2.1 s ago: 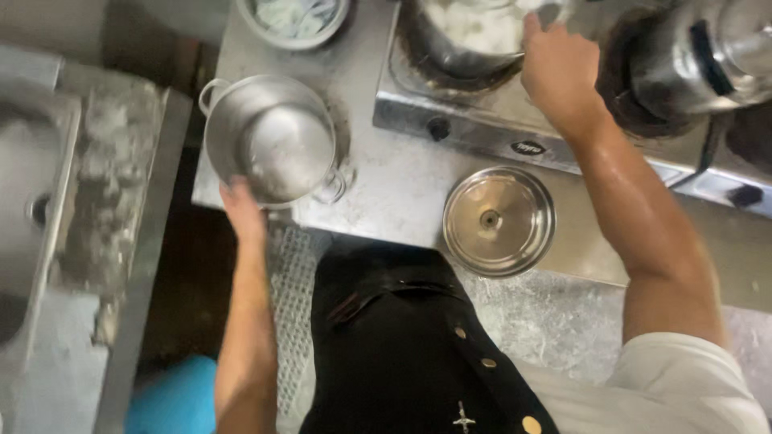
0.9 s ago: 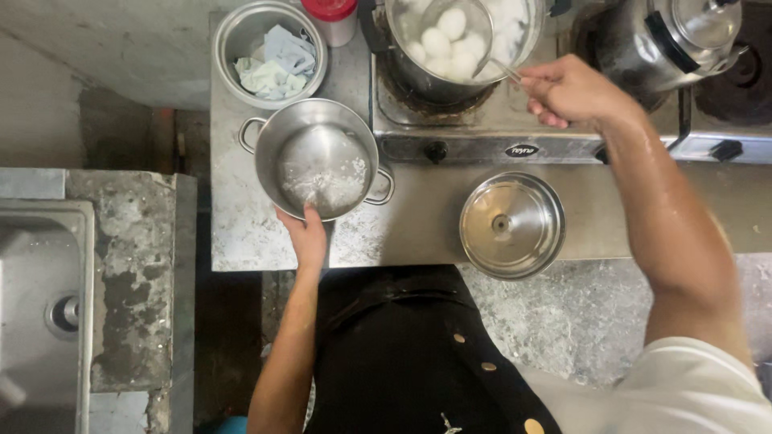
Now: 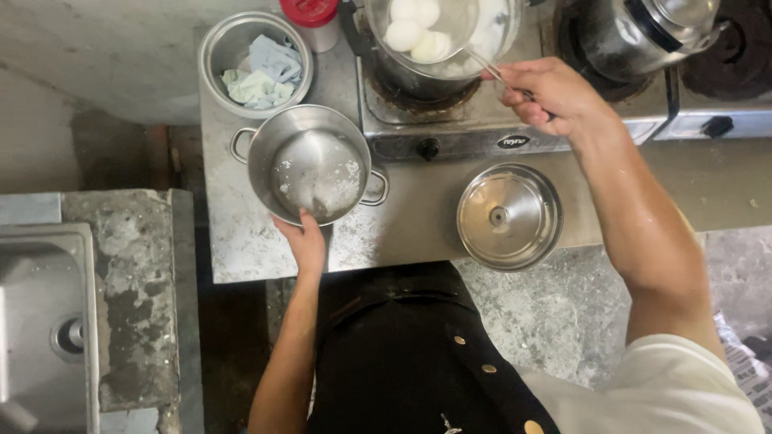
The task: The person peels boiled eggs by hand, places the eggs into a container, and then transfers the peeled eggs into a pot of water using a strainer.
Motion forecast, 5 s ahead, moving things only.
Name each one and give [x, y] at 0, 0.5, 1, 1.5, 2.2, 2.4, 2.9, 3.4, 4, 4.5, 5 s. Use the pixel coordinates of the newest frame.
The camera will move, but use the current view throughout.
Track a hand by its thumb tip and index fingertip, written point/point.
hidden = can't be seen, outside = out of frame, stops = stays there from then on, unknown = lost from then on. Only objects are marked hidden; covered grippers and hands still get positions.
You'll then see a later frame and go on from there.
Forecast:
small two-handled steel pot: [309, 165] [307, 175] [306, 170] [303, 173] [303, 177] [305, 176] [306, 175] [307, 167] [307, 163] [302, 168] [289, 183]
wire strainer: [432, 22] [326, 130] [312, 186] [453, 33] [429, 25] [433, 45] [444, 41] [314, 168] [308, 89] [449, 30] [451, 29]
bunch of white eggs: [415, 27] [322, 140] [321, 197] [323, 200] [323, 200] [323, 200] [323, 200] hidden hidden hidden hidden
bunch of white eggs: hidden hidden hidden hidden [418, 32] [429, 49] [430, 44] [313, 166] hidden hidden hidden
left hand: [304, 212]/[271, 208] [271, 206]/[259, 190] [269, 205]/[255, 196] [264, 210]/[254, 199] [265, 213]/[255, 199] [265, 212]/[255, 198] [267, 210]/[255, 198] [269, 204]/[256, 191] [269, 201]/[257, 190] [263, 202]/[253, 189] [264, 223]/[248, 207]
right hand: [503, 72]/[484, 76] [412, 177]/[398, 172] [381, 216]/[357, 192] [500, 75]/[493, 48] [493, 53]/[493, 65] [510, 75]/[499, 74] [537, 72]/[519, 72] [376, 190]/[362, 182] [410, 169]/[396, 140] [518, 36]/[506, 27] [550, 48]/[547, 48]

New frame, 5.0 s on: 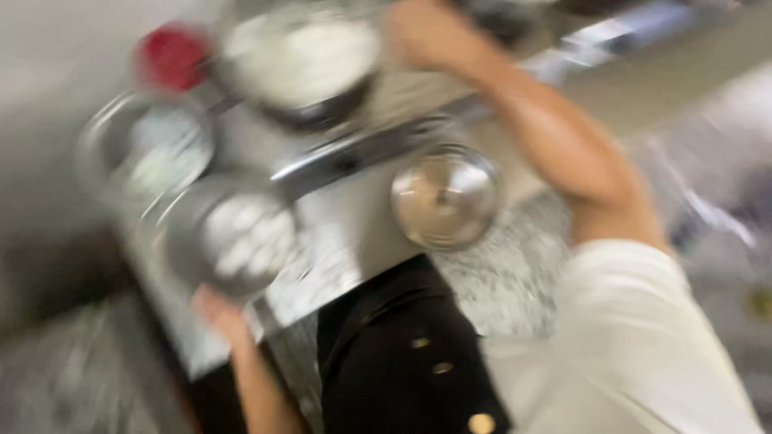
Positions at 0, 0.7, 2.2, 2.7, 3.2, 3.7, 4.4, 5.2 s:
wire strainer: [311, 35] [304, 37] [245, 217] [334, 38] [285, 60] [302, 59] [285, 63] [243, 206]
bunch of white eggs: hidden [294, 42] [251, 220] hidden hidden hidden hidden hidden
bunch of white eggs: hidden hidden hidden hidden hidden [299, 67] [275, 74] [249, 215]
left hand: [220, 285]/[198, 275] [232, 253]/[197, 246] [257, 279]/[209, 280] [245, 208]/[220, 189] [251, 111]/[212, 85] [256, 114]/[222, 82] [245, 163]/[213, 135] [230, 265]/[233, 263]
right hand: [417, 18]/[415, 18] [385, 53]/[380, 64] [343, 233]/[314, 216] [387, 69]/[368, 45] [380, 74]/[363, 61] [404, 65]/[389, 56] [417, 87]/[399, 87] [360, 230]/[326, 212]

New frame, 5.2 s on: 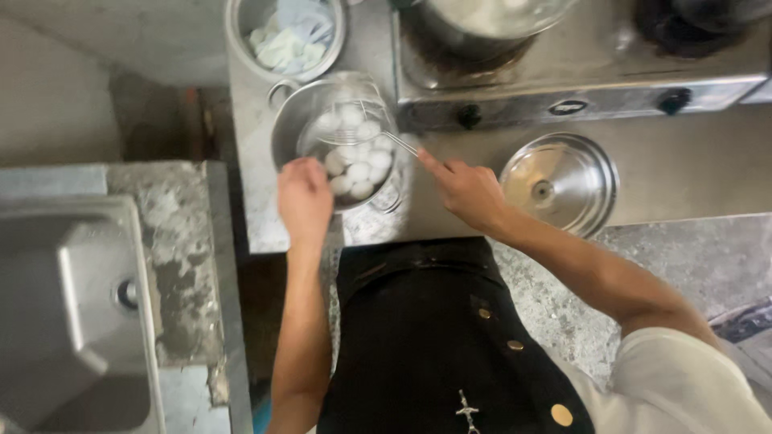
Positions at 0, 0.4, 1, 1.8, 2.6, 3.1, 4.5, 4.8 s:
wire strainer: [347, 112] outside outside outside outside outside outside outside
left hand: [314, 163]/[316, 163] [368, 53]/[364, 41] [393, 4]/outside [385, 4]/outside [430, 10]/outside [335, 54]/[322, 20] [398, 10]/outside [396, 8]/outside
right hand: [444, 182]/[420, 150] [588, 5]/outside [586, 9]/outside outside [574, 21]/[554, 36] [579, 62]/[556, 62] [556, 17]/[560, 16] [529, 28]/outside

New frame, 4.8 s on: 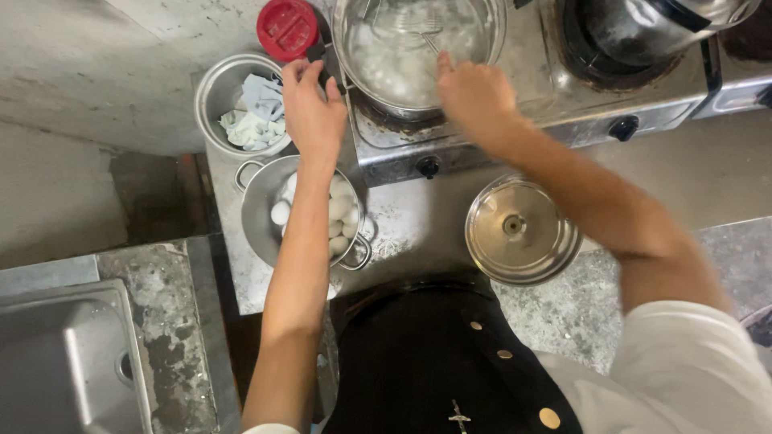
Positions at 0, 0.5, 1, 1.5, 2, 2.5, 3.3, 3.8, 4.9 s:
wire strainer: [407, 20] [411, 41] [407, 67] [398, 63] [401, 58] [387, 57] [307, 214] [439, 45] [394, 58]
bunch of white eggs: hidden hidden [403, 74] [388, 63] [400, 61] [383, 63] [302, 216] hidden hidden
left hand: [332, 83]/[319, 62] [332, 83]/[322, 62] [331, 85]/[320, 64] [369, 81]/[361, 70] [355, 51]/[346, 25] [255, 144]/[246, 143] [257, 260]/[225, 254] [253, 223]/[220, 208] [281, 202]/[268, 180]
right hand: [457, 83]/[446, 51] [519, 42]/[488, 29] [495, 77]/[492, 80] [494, 99]/[477, 106] [486, 94]/[479, 105] [501, 117]/[484, 114] [397, 235]/[363, 222] [522, 113]/[504, 85] [460, 105]/[459, 99]

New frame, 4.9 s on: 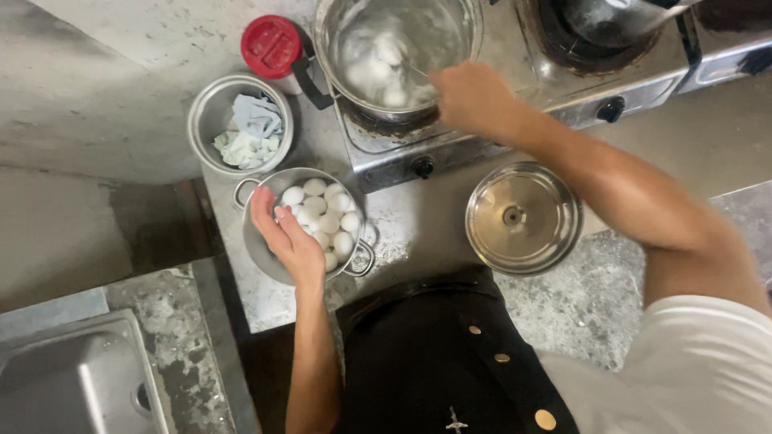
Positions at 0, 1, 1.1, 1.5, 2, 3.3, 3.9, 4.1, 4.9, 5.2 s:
wire strainer: [378, 58] [364, 47] [342, 61] [305, 216] [305, 216] [386, 45] [386, 45] [386, 45] hidden hidden
round steel lid: [522, 218] [522, 218] [522, 218] [522, 218] [522, 218] [500, 223] [305, 227] [321, 221] stops
bunch of white eggs: [381, 63] [351, 56] [335, 73] [304, 211] hidden hidden hidden hidden hidden hidden
left hand: [281, 212]/[266, 191] [266, 235]/[252, 216] [259, 239]/[244, 218] [233, 266]/[207, 253] [215, 277]/[186, 270] [378, 222]/[379, 208] [209, 253]/[216, 245] [206, 259]/[207, 251] outside outside
right hand: [449, 98]/[447, 92] [500, 70]/[484, 76] [482, 88]/[465, 91] [389, 228]/[376, 220] [411, 223]/[389, 218] [547, 222]/[545, 228] [345, 197]/[344, 192] [369, 192]/[371, 178] outside outside

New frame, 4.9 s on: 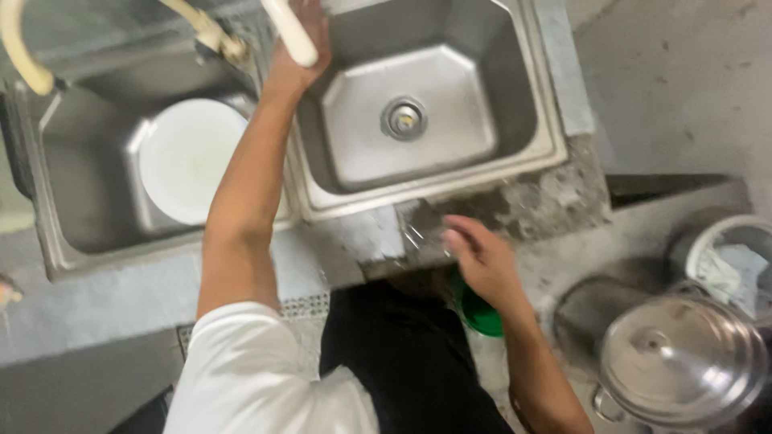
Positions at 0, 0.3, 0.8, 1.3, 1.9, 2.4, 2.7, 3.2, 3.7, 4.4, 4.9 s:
round steel lid: [682, 359] [682, 359] [682, 359] [682, 359] [682, 359] [682, 359] [682, 359] [682, 359] [682, 359] [682, 359] [718, 329]
left hand: [321, 19]/[315, 2] [296, 5]/outside [311, 88]/[331, 80] [340, 108]/[352, 91] [363, 107]/[357, 101] [343, 87]/[361, 114] [362, 111]/[392, 106] [362, 26]/outside [308, 44]/[308, 43] [717, 265]/[726, 260] outside
right hand: [451, 237]/[449, 221] [326, 142]/[320, 142] [332, 112]/[328, 97] [330, 113]/[322, 104] [356, 108]/[361, 94] [358, 99]/[339, 103] [370, 107]/[366, 126] [387, 152]/[395, 131] [479, 172]/[498, 163] outside [675, 412]/[733, 429]

